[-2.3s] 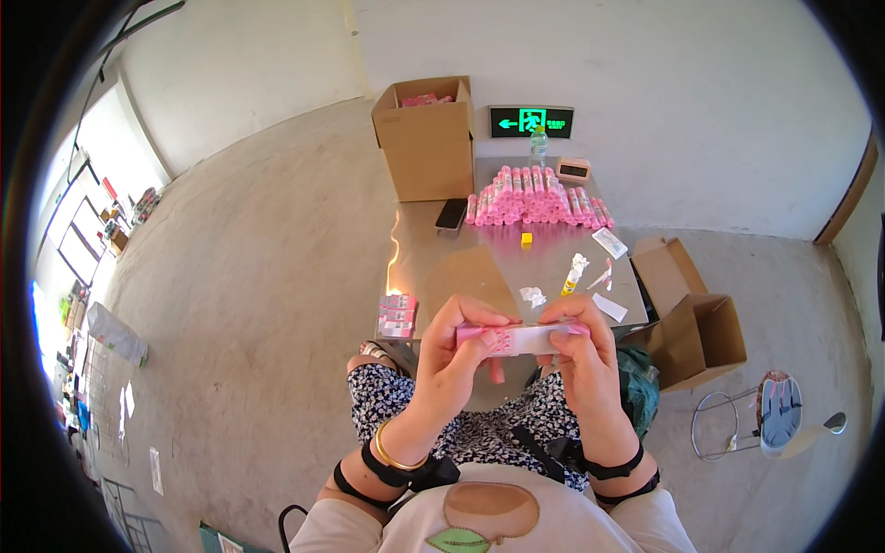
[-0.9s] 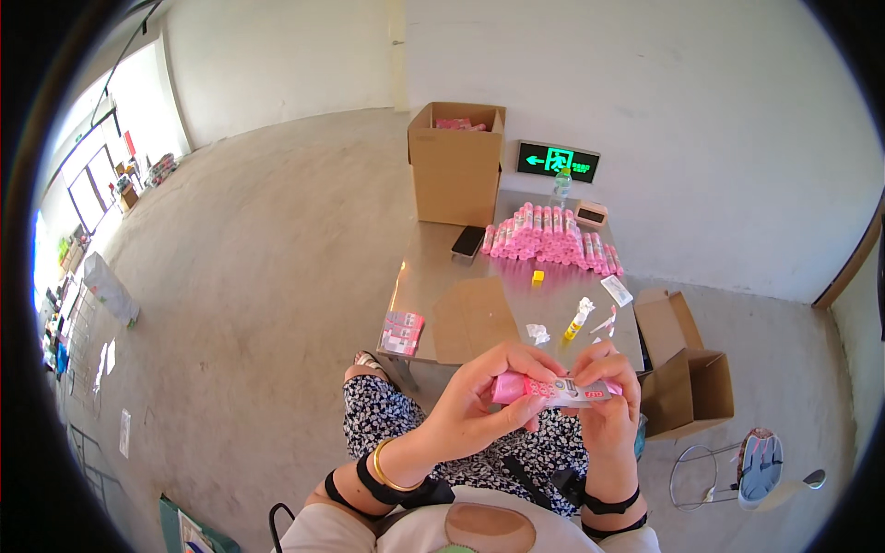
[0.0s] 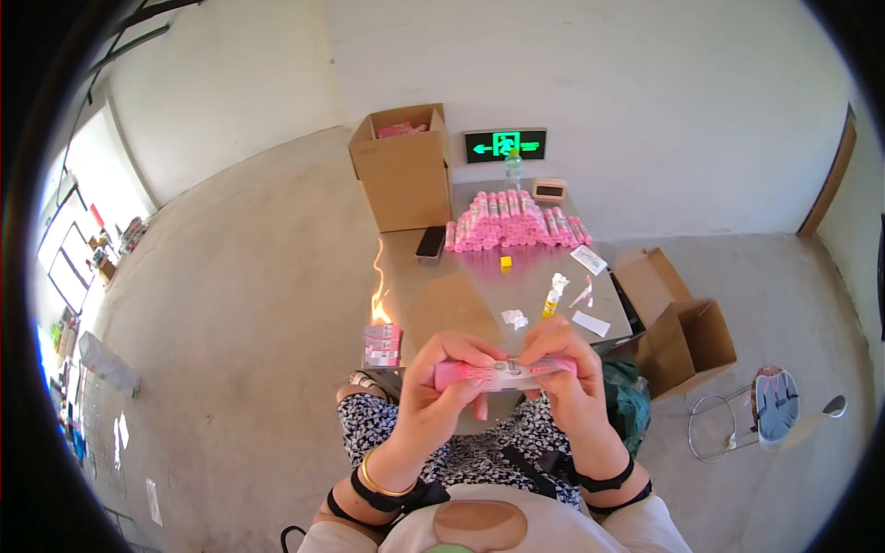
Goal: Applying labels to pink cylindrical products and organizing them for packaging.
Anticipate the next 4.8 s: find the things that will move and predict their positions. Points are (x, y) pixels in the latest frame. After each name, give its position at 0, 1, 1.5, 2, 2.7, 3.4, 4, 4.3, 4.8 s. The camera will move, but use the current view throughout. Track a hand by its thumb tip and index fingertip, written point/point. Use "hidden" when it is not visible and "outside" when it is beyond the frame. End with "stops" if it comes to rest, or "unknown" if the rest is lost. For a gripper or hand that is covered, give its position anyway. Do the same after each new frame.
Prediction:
pink labeled tube: (505, 373) (516, 382) (515, 373) (519, 376) (519, 379) (518, 386) (489, 377) (497, 350) (499, 356)
left hand: (479, 375)/(484, 362) (502, 393)/(493, 372) (498, 376)/(489, 360) (508, 388)/(489, 363) (503, 383)/(496, 369) (497, 387)/(489, 372) (479, 360)/(470, 317) (478, 352)/(496, 315) (479, 343)/(520, 338)
right hand: (539, 375)/(528, 364) (556, 376)/(541, 367) (547, 377)/(540, 360) (555, 369)/(545, 361) (554, 375)/(543, 360) (540, 414)/(544, 365) (517, 413)/(503, 370) (504, 398)/(512, 339) (502, 339)/(518, 300)

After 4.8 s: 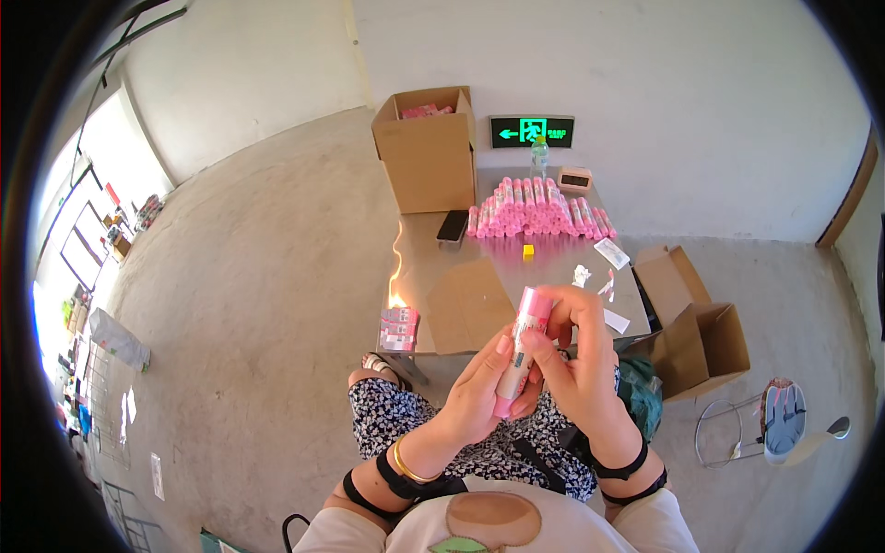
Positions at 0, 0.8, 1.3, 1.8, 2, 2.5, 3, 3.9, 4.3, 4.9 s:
pink labeled tube: (521, 353) (512, 335) (502, 324) (530, 339) (534, 346) (523, 335) (535, 341) (494, 302) (495, 310) (491, 311)
left hand: (501, 337)/(544, 334) (492, 317)/(529, 306) (482, 307)/(516, 289) (509, 319)/(544, 308) (515, 326)/(551, 320) (501, 316)/(546, 318) (536, 365)/(547, 326) (463, 283)/(507, 285) (466, 286)/(518, 277) (461, 290)/(503, 259)
right hand: (527, 335)/(545, 295) (501, 348)/(516, 286) (505, 383)/(527, 294) (522, 322)/(556, 262) (577, 276)/(581, 249) (567, 295)/(563, 277) (578, 297)/(569, 285) (522, 359)/(534, 325) (519, 361)/(533, 337) (541, 369)/(557, 343)

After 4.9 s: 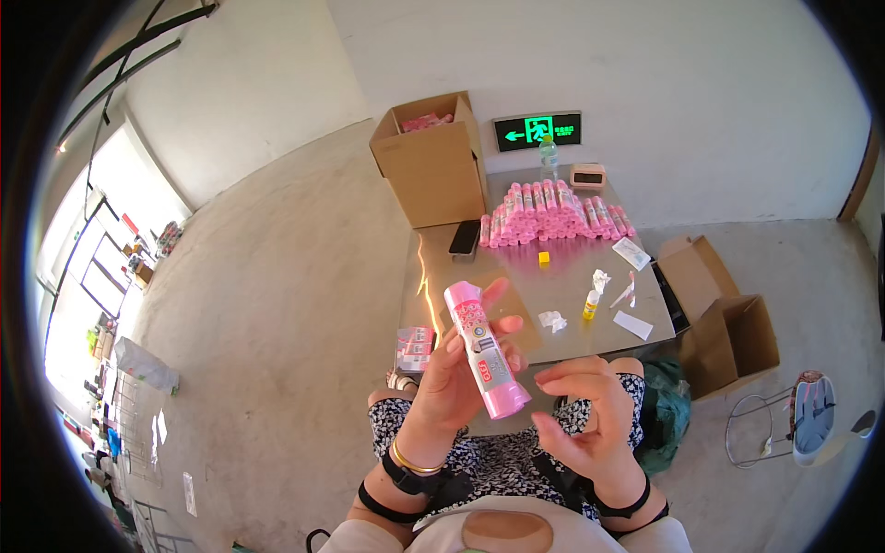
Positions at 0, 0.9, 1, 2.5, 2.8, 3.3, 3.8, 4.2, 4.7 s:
pink labeled tube: (484, 350) (479, 401) (480, 402) (500, 385) (517, 384) (527, 386) (527, 377) (525, 360) (530, 347)
left hand: (447, 334)/(498, 290) (484, 426)/(459, 415) (485, 428)/(459, 417) (496, 415)/(490, 381) (476, 381)/(490, 354) (470, 372)/(495, 362) (472, 361)/(491, 345) (477, 341)/(492, 324) (488, 326)/(501, 312)
right hand: (537, 411)/(551, 389) (546, 412)/(555, 397) (547, 411)/(556, 396) (557, 389)/(561, 374) (577, 384)/(582, 369) (580, 388)/(588, 368) (574, 375)/(578, 364) (578, 352)/(576, 350) (572, 352)/(570, 342)

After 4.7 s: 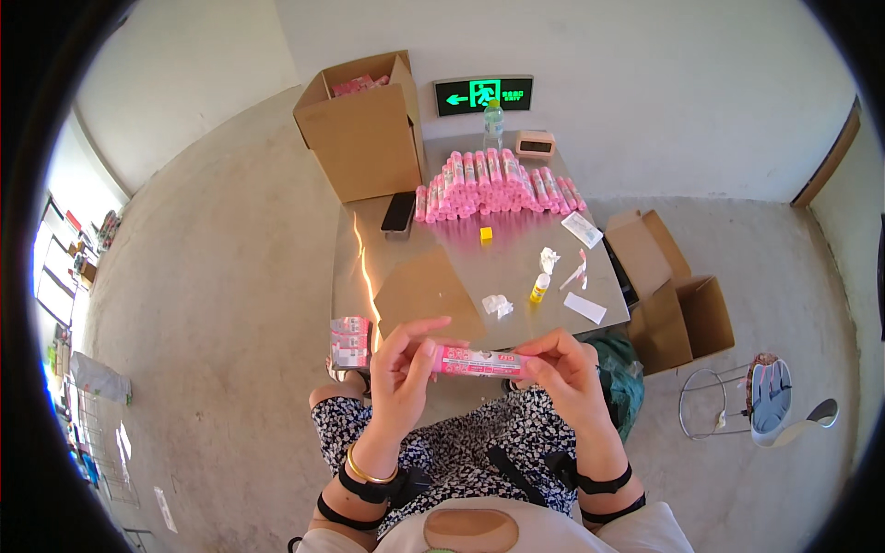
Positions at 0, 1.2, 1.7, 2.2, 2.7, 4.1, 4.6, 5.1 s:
pink labeled tube: (481, 362) (490, 397) (512, 382) (521, 372) (513, 364) (452, 324) (470, 347) (483, 379)
yellow glue stick: (539, 288) (539, 288) (539, 288) (539, 288) (539, 288) (542, 288) (519, 370) (524, 466)
left hand: (429, 340)/(445, 321) (435, 380)/(432, 343) (453, 348)/(464, 315) (454, 334)/(507, 335) (512, 392)/(530, 354) (429, 323)/(469, 314) (443, 347)/(480, 337) (448, 384)/(489, 363)
right hand: (530, 364)/(527, 352) (556, 385)/(562, 362) (547, 411)/(551, 374) (569, 384)/(551, 383) (563, 387)/(531, 382) (531, 299)/(546, 288) (491, 382)/(488, 348) (489, 445)/(487, 423)

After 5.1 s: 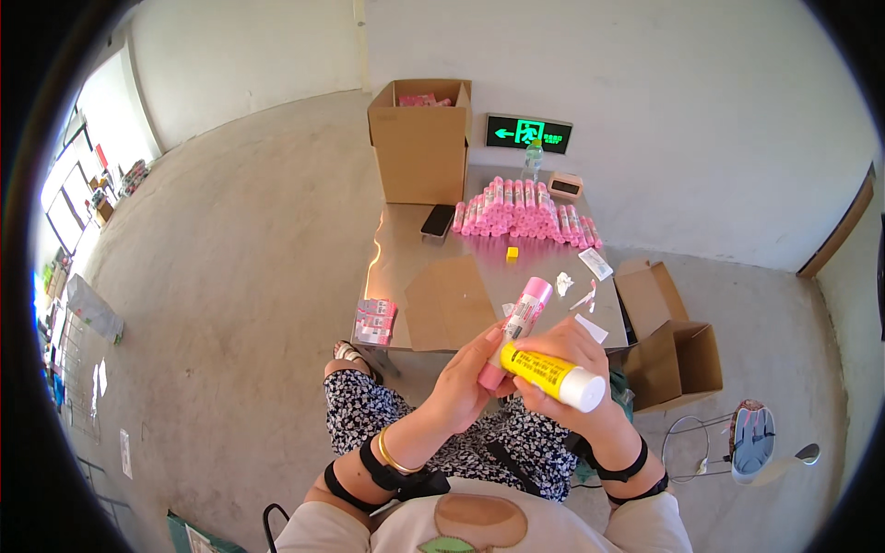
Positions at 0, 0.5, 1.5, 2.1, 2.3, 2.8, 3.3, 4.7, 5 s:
pink labeled tube: (516, 332) (513, 336) (514, 335) (524, 339) (521, 339) (522, 329) (522, 313) (514, 285) (513, 285)
yellow glue stick: (553, 376) (553, 384) (583, 368) (606, 314) (631, 312) (575, 340) (602, 292) (564, 311) (562, 310)
left hand: (490, 328)/(521, 323) (484, 335)/(521, 328) (482, 334)/(519, 327) (494, 339)/(531, 345) (490, 338)/(528, 353) (495, 332)/(527, 331) (496, 318)/(527, 328) (510, 341)/(517, 307) (511, 336)/(515, 303)
right hand: (520, 374)/(527, 343) (522, 385)/(529, 352) (532, 383)/(543, 347) (567, 325)/(578, 301) (596, 324)/(607, 300) (528, 366)/(539, 331) (590, 313)/(591, 303) (552, 326)/(563, 327) (552, 340)/(572, 327)

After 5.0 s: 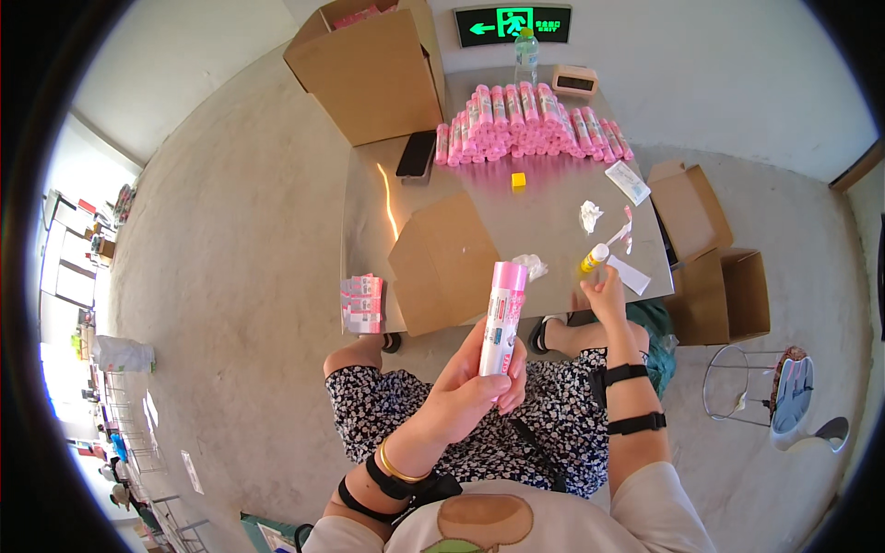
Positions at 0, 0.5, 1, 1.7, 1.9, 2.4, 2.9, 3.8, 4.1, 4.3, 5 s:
pink labeled tube: (501, 325) (518, 401) (517, 370) (645, 183) (633, 132) (579, 126) (563, 123) hidden hidden hidden hidden
crumpled white wipe: (531, 265) (531, 265) (531, 265) (531, 265) (531, 265) (531, 265) (531, 265) (476, 316) (490, 353) (484, 378) (431, 436)
left hand: (508, 390)/(519, 304) (511, 436)/(535, 346) (530, 390)/(504, 329) (510, 356)/(501, 319) (505, 349)/(500, 324) (488, 335)/(485, 315) (494, 339)/(495, 316) (451, 315)/(451, 328) (458, 351)/(460, 360) (456, 356)/(464, 367) (364, 363)/(483, 322)
right hand: (582, 286)/(605, 266) (605, 332)/(618, 316) (550, 368)/(534, 362) (641, 195)/(639, 195) (633, 139)/(638, 149) (583, 135)/(596, 135) (557, 225)/(556, 223) (502, 307)/(499, 325) (505, 343)/(497, 345) (483, 377)/(490, 368) (408, 469)/(413, 452)

